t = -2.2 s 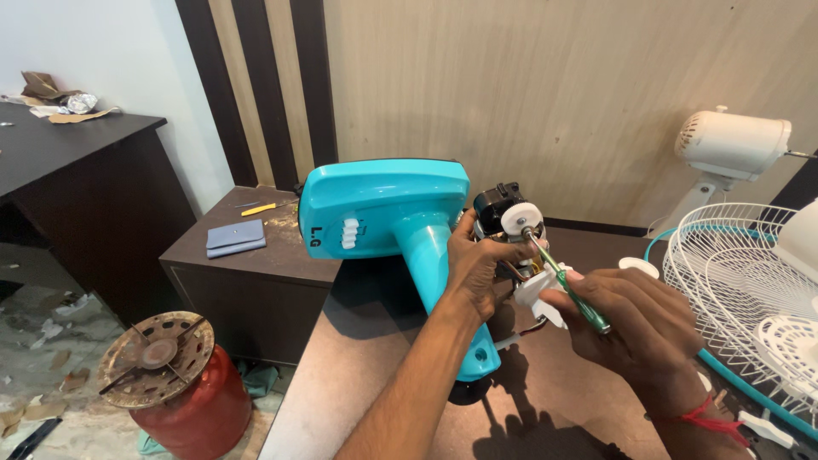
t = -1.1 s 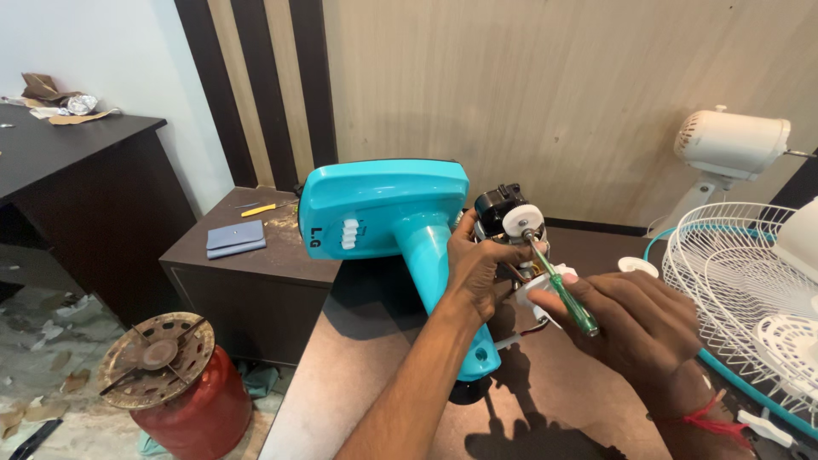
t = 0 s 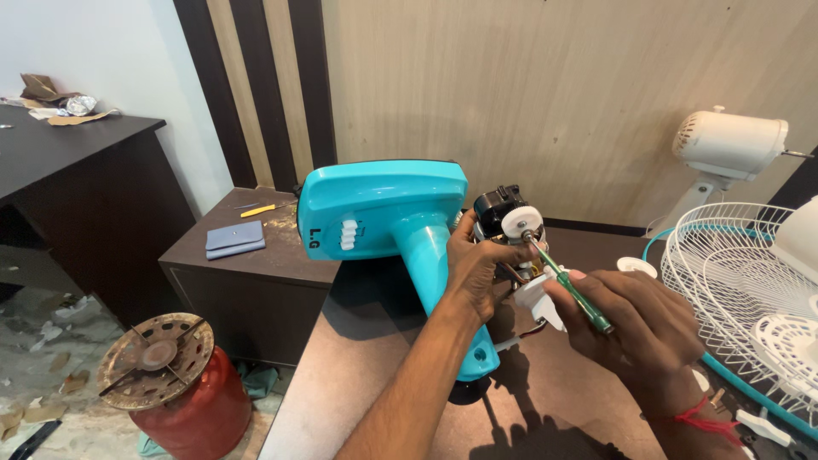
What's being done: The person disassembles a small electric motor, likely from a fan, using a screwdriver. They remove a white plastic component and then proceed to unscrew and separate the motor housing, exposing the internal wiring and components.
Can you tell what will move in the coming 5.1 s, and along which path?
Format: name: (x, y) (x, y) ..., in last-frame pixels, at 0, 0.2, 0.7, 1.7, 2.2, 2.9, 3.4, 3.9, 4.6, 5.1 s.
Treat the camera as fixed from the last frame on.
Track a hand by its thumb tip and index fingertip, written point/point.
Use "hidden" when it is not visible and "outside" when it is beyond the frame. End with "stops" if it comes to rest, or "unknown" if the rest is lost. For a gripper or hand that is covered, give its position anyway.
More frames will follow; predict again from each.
green screwdriver: (571, 289) (567, 284) (567, 285) (560, 291) (554, 264) (542, 269) (560, 293) (564, 292) (566, 276) (551, 264)
right hand: (552, 288)/(576, 279) (549, 287)/(567, 279) (545, 290)/(563, 278) (537, 291)/(569, 294) (545, 279)/(568, 280) (541, 291)/(552, 297) (550, 298)/(557, 290) (551, 297)/(556, 289) (561, 275)/(570, 272) (554, 277)/(561, 270)

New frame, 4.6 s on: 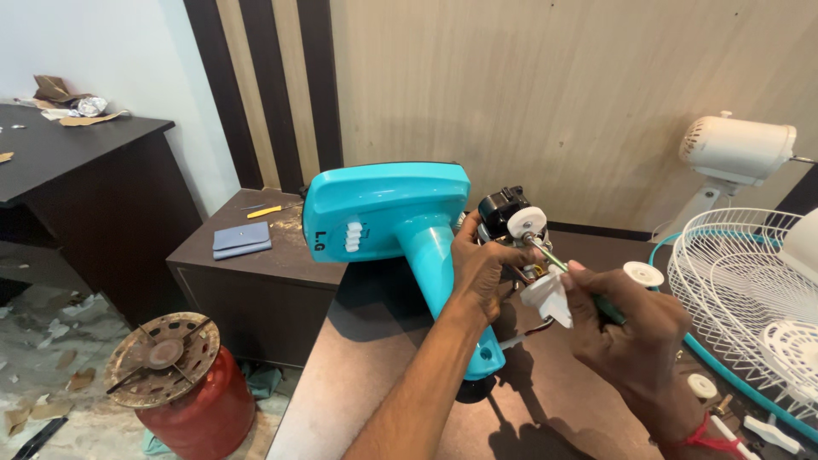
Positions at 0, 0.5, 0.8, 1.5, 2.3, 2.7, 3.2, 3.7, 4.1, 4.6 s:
green screwdriver: (573, 277) (558, 266) (555, 269) (569, 283) (571, 281) (553, 266) (569, 282) (556, 268) (554, 269) (545, 261)
right hand: (568, 276)/(577, 274) (561, 278)/(568, 271) (553, 278)/(565, 287) (556, 286)/(574, 279) (564, 284)/(579, 271) (566, 289)/(561, 276) (561, 282)/(571, 274) (553, 278)/(565, 275) (555, 298)/(554, 282) (546, 292)/(558, 277)

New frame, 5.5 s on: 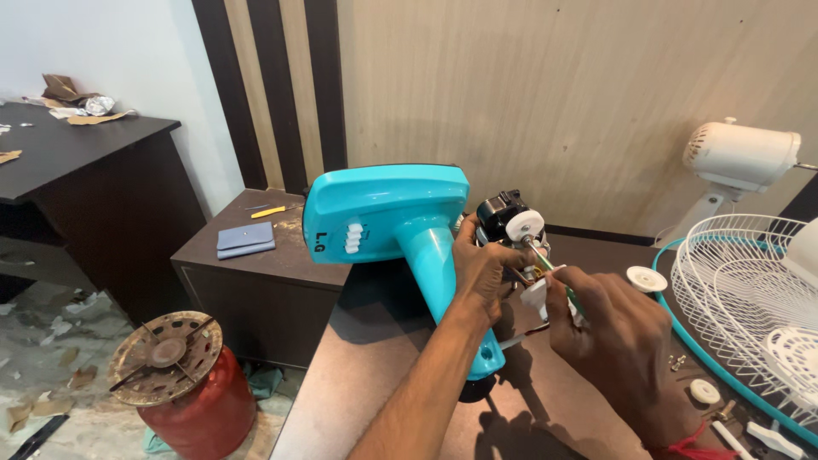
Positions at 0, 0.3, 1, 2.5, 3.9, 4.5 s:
green screwdriver: (560, 281) (546, 271) (550, 269) (545, 266) (574, 242) (580, 262)
fan motor with white bracket: (514, 238) (510, 237) (513, 237) (509, 239) (524, 240) (535, 257)
left hand: (533, 257)/(503, 215) (534, 256)/(503, 215) (533, 258)/(503, 216) (529, 257)/(500, 218) (537, 253)/(509, 203) (552, 237)/(523, 213)
right hand: (553, 284)/(564, 273) (545, 292)/(556, 291) (552, 287)/(558, 275) (560, 298)/(553, 280) (539, 290)/(555, 253) (549, 287)/(558, 275)

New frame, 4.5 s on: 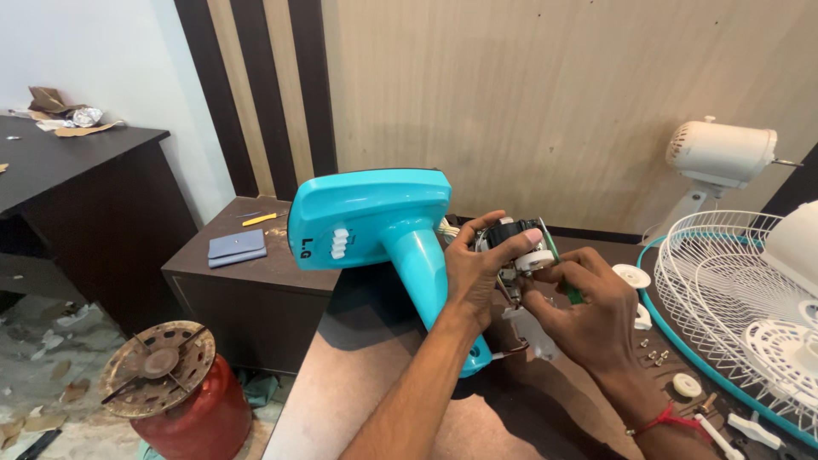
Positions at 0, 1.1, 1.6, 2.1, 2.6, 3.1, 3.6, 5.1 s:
green screwdriver: (560, 262) (588, 248) (579, 249) (585, 250) (573, 242) (565, 255) (652, 228) (607, 374)
fan motor with white bracket: (516, 258) (527, 272) (531, 276) (541, 279) (535, 279) (519, 282) (524, 284) (531, 284)
left hand: (531, 239)/(504, 215) (557, 267)/(527, 230) (559, 277)/(540, 238) (513, 225)/(552, 238) (508, 226)/(535, 227) (492, 221)/(526, 240) (501, 219)/(532, 243) (517, 228)/(540, 246)
right hand: (530, 287)/(539, 275) (566, 290)/(565, 253) (564, 305)/(553, 248) (561, 306)/(556, 250) (563, 284)/(548, 245) (550, 311)/(539, 252) (613, 251)/(621, 212) (597, 334)/(636, 355)

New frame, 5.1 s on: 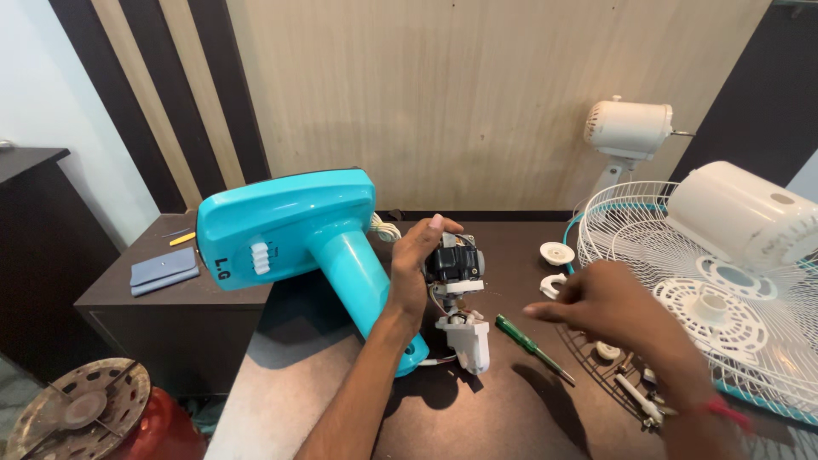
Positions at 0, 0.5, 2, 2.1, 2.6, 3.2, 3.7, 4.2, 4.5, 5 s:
small metal screw: hidden hidden hidden hidden hidden hidden (654, 382) (517, 277) (474, 238) hidden
left hand: (434, 220)/(460, 235) (445, 226)/(466, 236) (440, 229)/(458, 232) (439, 229)/(459, 231) (439, 231)/(459, 233) (438, 230)/(459, 233) (419, 223)/(460, 234) stops
right hand: (522, 312)/(560, 327) (682, 391)/(684, 366) (723, 435)/(716, 387) (720, 432)/(716, 393) (688, 440)/(681, 397) (652, 425)/(658, 369) (668, 389)/(670, 363) (531, 289)/(526, 268) (484, 242)/(482, 226) (445, 295)/(435, 245)

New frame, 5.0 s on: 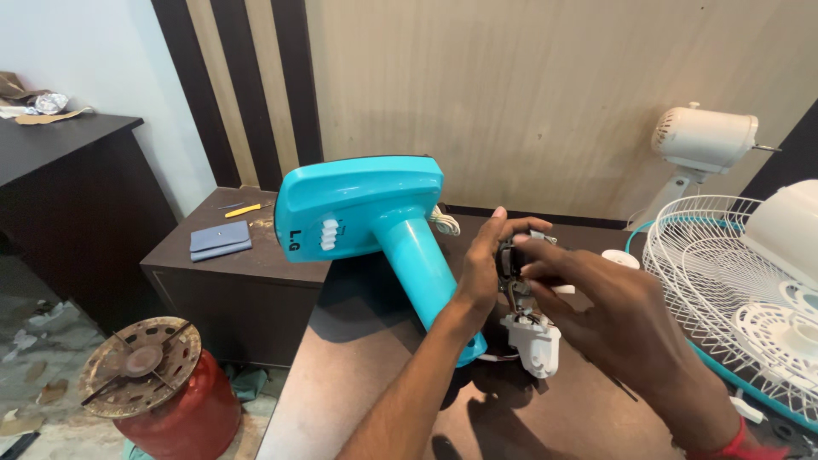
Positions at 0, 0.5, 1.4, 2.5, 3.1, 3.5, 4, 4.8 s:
fan motor with white bracket: (521, 271) (521, 268) (530, 253) (536, 271) (523, 275) stops
small metal screw: hidden hidden hidden hidden hidden (719, 448) (702, 401) (547, 239)
right hand: (530, 294)/(528, 242) (523, 288)/(533, 218) (513, 292)/(476, 252) (537, 331)/(554, 285) (719, 429)/(732, 373) outside/(722, 395) (717, 398)/(764, 342) (559, 247)/(558, 224)

